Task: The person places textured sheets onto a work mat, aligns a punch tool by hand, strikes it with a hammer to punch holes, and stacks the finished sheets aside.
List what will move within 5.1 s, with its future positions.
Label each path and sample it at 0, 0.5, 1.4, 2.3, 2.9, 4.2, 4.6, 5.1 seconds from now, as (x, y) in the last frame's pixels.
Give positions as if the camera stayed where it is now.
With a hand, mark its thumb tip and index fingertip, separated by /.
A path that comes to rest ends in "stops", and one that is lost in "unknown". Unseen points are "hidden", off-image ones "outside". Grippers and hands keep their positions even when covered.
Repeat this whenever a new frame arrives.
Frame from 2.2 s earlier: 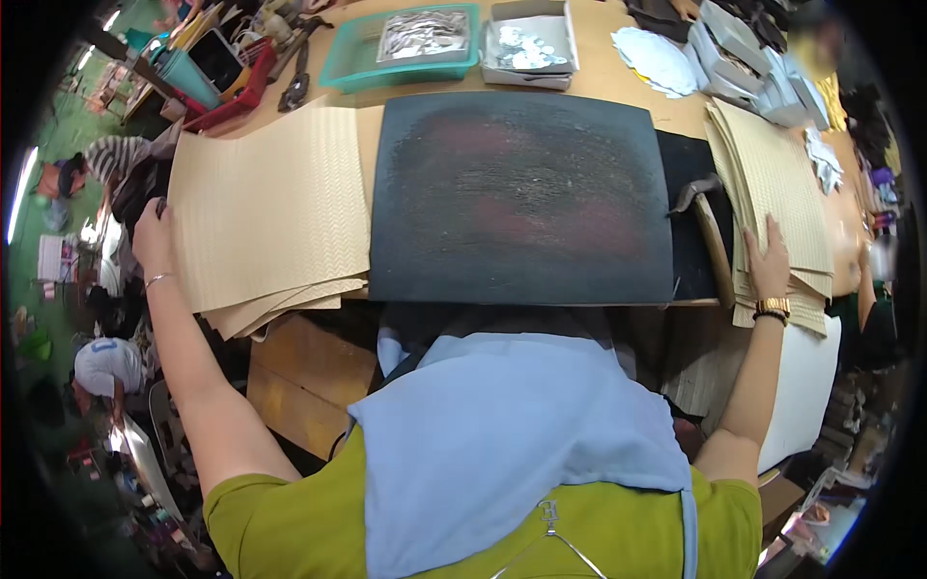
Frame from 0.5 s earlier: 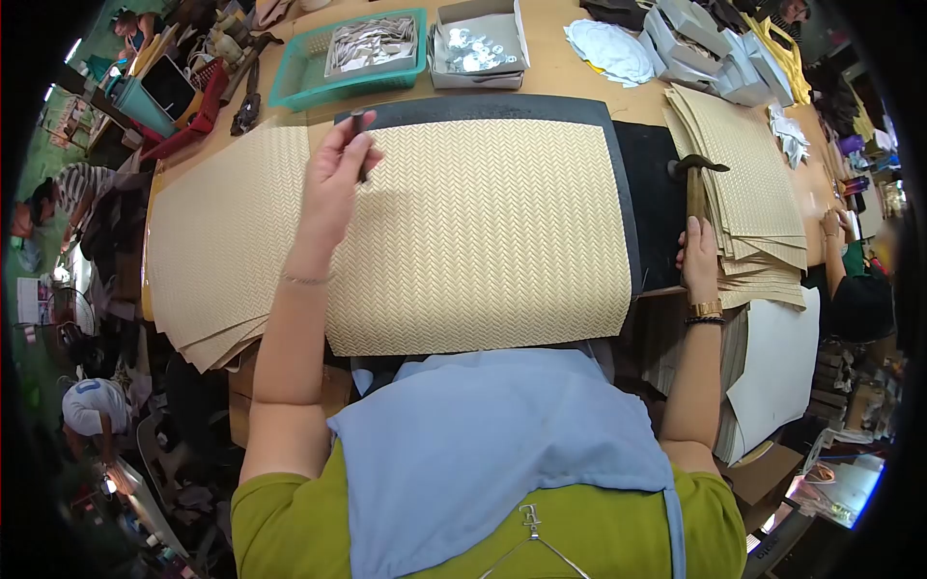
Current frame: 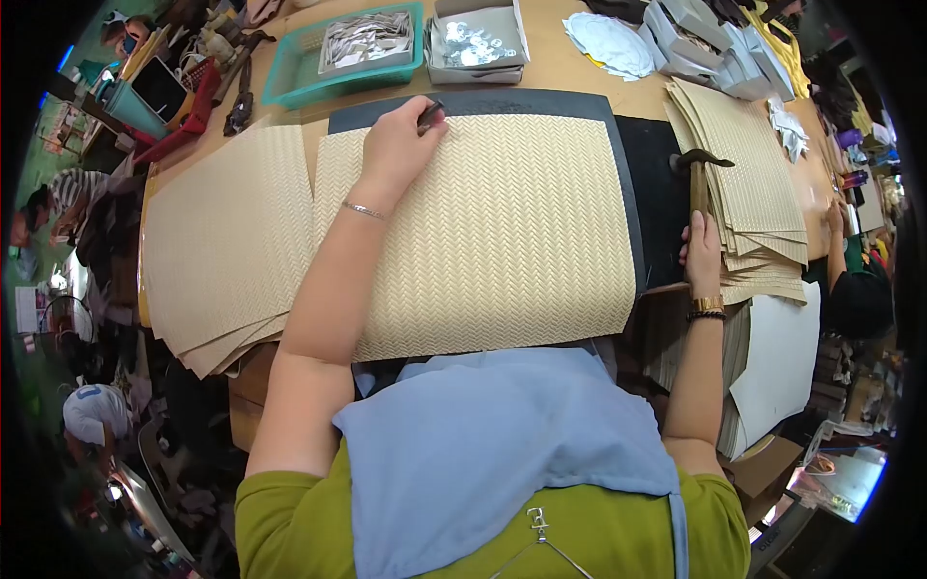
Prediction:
metal punch tool: (430, 114) (420, 113) (304, 205) (298, 193) (344, 163) (424, 91) (273, 211) (275, 214)
left hand: (445, 125)/(433, 121) (439, 119)/(430, 113) (328, 201)/(321, 203) (321, 189)/(320, 182) (337, 161)/(340, 142) (428, 88)/(430, 79) (287, 204)/(288, 207) (291, 210)/(292, 210)
right hand: (697, 211)/(688, 226) (697, 212)/(696, 210) (609, 197)/(621, 171) (615, 167)/(614, 157) (650, 209)/(650, 203) (652, 210)/(653, 202) (767, 380)/(783, 393) (768, 318)/(780, 319)

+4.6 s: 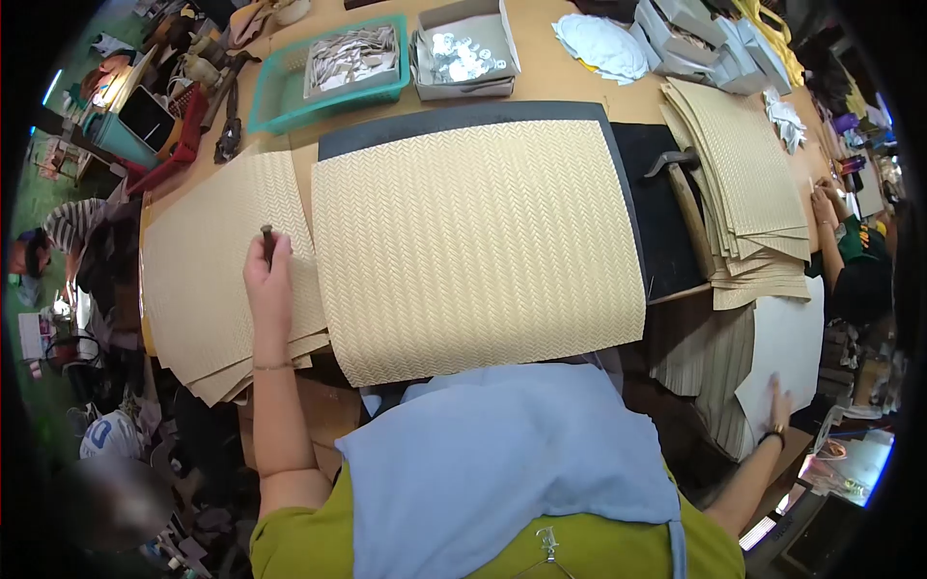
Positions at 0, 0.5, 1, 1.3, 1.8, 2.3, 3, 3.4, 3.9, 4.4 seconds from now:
metal punch tool: (268, 245) (271, 247) (276, 247) (284, 250) (272, 289) (249, 362) (233, 364) (281, 334) (377, 308) (705, 168)
stack of beige woven sheets: (742, 185) (742, 185) (742, 185) (742, 185) (742, 185) (742, 185) (746, 190) (746, 182) (745, 182) (761, 176)
left hand: (281, 237)/(283, 239) (286, 242)/(287, 242) (290, 242)/(292, 240) (299, 247)/(299, 244) (283, 286)/(275, 281) (254, 356)/(242, 324) (264, 377)/(229, 328) (316, 338)/(290, 290) (408, 304)/(402, 277) (731, 202)/(718, 185)
right hand: (773, 377)/(789, 388) (772, 318)/(784, 318) (736, 321)/(765, 292) (738, 285)/(737, 277) (647, 260)/(659, 240) (717, 245)/(737, 227) (717, 228)/(741, 187) (739, 218)/(751, 179) (719, 231)/(735, 179) (754, 217)/(767, 181)

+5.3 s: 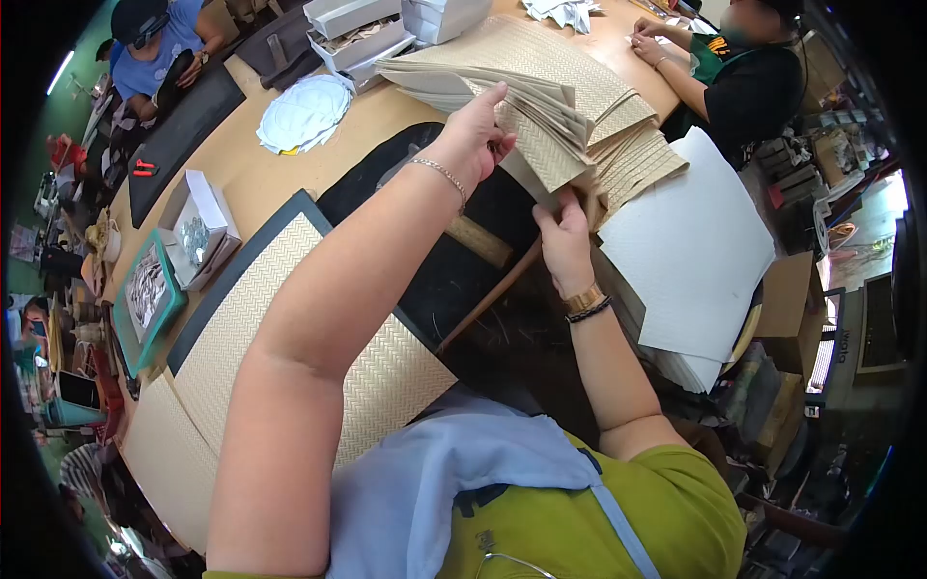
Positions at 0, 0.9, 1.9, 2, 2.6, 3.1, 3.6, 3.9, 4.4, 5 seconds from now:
metal punch tool: hidden hidden hidden hidden hidden hidden (478, 154) (390, 211) (200, 482) (224, 472)
cardboard pattern template with handwriting: hidden hidden hidden hidden (533, 183) (525, 203) (540, 171) (472, 205) (285, 443) (269, 416)
stack of beige woven sheets: (543, 109) (539, 105) (527, 119) (525, 112) (510, 99) (507, 103) (531, 87) (531, 92) (530, 136) (530, 136)
left hand: (507, 85)/(502, 106) (510, 94)/(512, 102) (469, 140)/(472, 143) (469, 127)/(482, 141) (495, 154)/(495, 154) (489, 137)/(503, 144) (502, 166)/(497, 166) (422, 225)/(417, 228) (215, 488)/(216, 468) (235, 471)/(227, 457)
right hand: (533, 203)/(548, 174) (562, 163)/(561, 159) (572, 137)/(537, 128) (573, 139)/(536, 134) (574, 127)/(548, 189) (614, 137)/(552, 149) (590, 71)/(590, 70) (601, 90)/(598, 91) (426, 307)/(446, 254) (340, 333)/(340, 272)

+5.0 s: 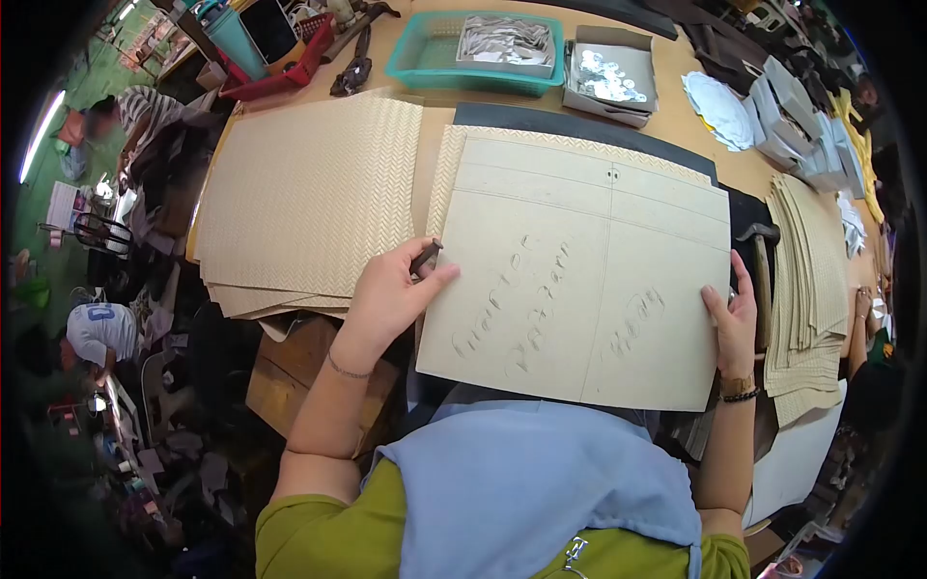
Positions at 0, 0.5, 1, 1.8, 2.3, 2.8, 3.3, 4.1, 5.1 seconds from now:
metal punch tool: (424, 258) (425, 243) (420, 245) (422, 245) (427, 247) (427, 243) (482, 171) (567, 135) (601, 135)
cardboard pattern template with handwriting: (577, 272) (569, 251) (573, 259) (577, 265) (567, 261) (570, 259) (578, 259) stops
left hand: (453, 272)/(442, 248) (446, 260)/(431, 224) (448, 259)/(432, 225) (450, 260)/(435, 224) (451, 266)/(434, 227) (450, 261)/(434, 221) (497, 197)/(486, 160) (565, 166)/(567, 138) (608, 135)/(604, 119)
right hand: (707, 289)/(727, 253) (696, 265)/(715, 230) (693, 239)/(714, 207) (680, 238)/(705, 200) unknown

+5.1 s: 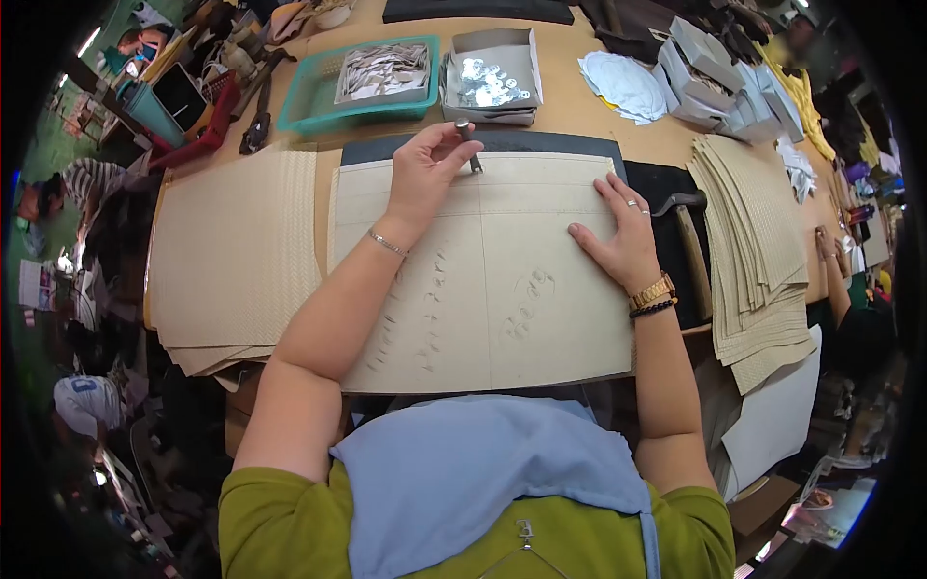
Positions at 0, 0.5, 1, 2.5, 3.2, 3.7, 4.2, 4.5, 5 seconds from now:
beige woven textured sheet: (335, 203) (335, 203) (335, 203) (335, 203) (335, 203) (344, 221) (477, 268) (411, 274) (227, 256)
metal punch tool: (469, 148) (471, 149) (478, 147) (397, 119) (308, 254) (317, 258) (317, 258) (224, 247) (195, 235)
wooden-handled hammer: (690, 243) (690, 243) (690, 243) (670, 196) (678, 241) stops
cardboard pattern template with handwriting: (481, 272) (481, 271) (481, 273) (481, 273) (471, 271) (507, 273) (774, 244) (765, 240) (811, 266)
left hand: (476, 146)/(472, 131) (476, 151)/(474, 134) (481, 157)/(478, 148) (423, 117)/(432, 124) (334, 260)/(327, 245) (342, 257)/(334, 247) (335, 252)/(335, 249) (238, 243)/(239, 228) (135, 263)/(127, 262)
right hand: (579, 230)/(603, 186) (578, 230)/(601, 184) (636, 216)/(658, 186) (662, 215)/(678, 190) (594, 295)/(626, 243) (663, 283)/(657, 268) (783, 314)/(784, 313) (770, 305)/(764, 299) (819, 361)/(818, 356)

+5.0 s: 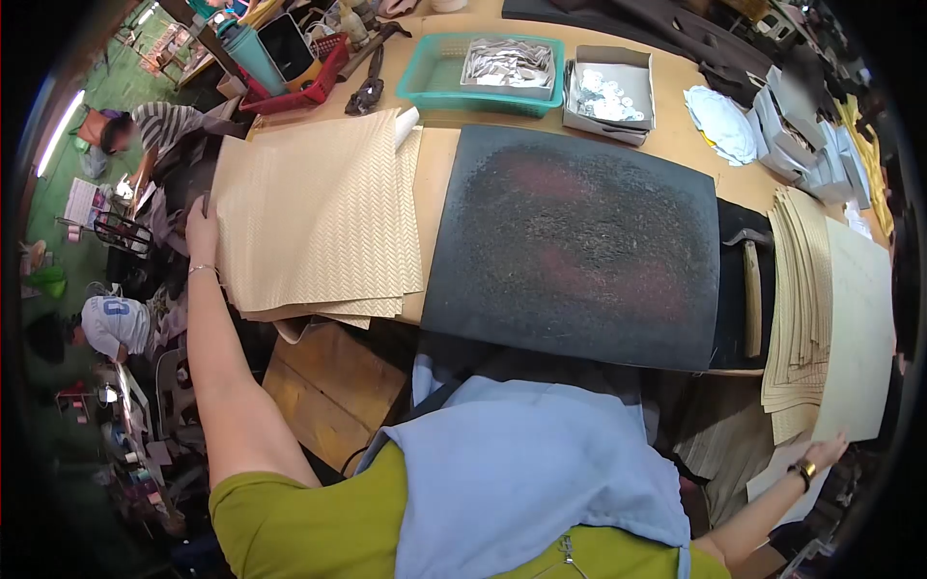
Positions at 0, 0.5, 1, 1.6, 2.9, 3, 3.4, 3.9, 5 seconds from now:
beige woven textured sheet: (311, 210) (339, 209) (325, 193) (307, 205) (351, 209) stops
beige woven textured sheet: hidden (820, 285) (818, 286) (826, 257) (599, 281) (592, 284) (586, 278) stops
metal punch tool: (295, 178) (269, 168) (377, 220) (288, 167) (433, 210) (445, 214) (414, 180) (585, 141) (598, 158)
cardboard pattern template with handwriting: (857, 333) (802, 472) (811, 455) stops
left hand: (211, 197)/(202, 194) (290, 162)/(273, 155) (383, 226)/(379, 216) (302, 165)/(305, 165) (483, 248)/(477, 222) (471, 227)/(460, 200) (425, 185)/(423, 181) (593, 141)/(584, 125) (609, 164)/(599, 152)
right hand: (845, 429)/(845, 425) (762, 536)/(753, 539) (817, 309)/(830, 298) (818, 297)/(819, 294) (714, 307)/(735, 283) (714, 313)/(729, 291) (720, 307)/(736, 290) (739, 297)/(760, 282) (751, 293)/(766, 279)

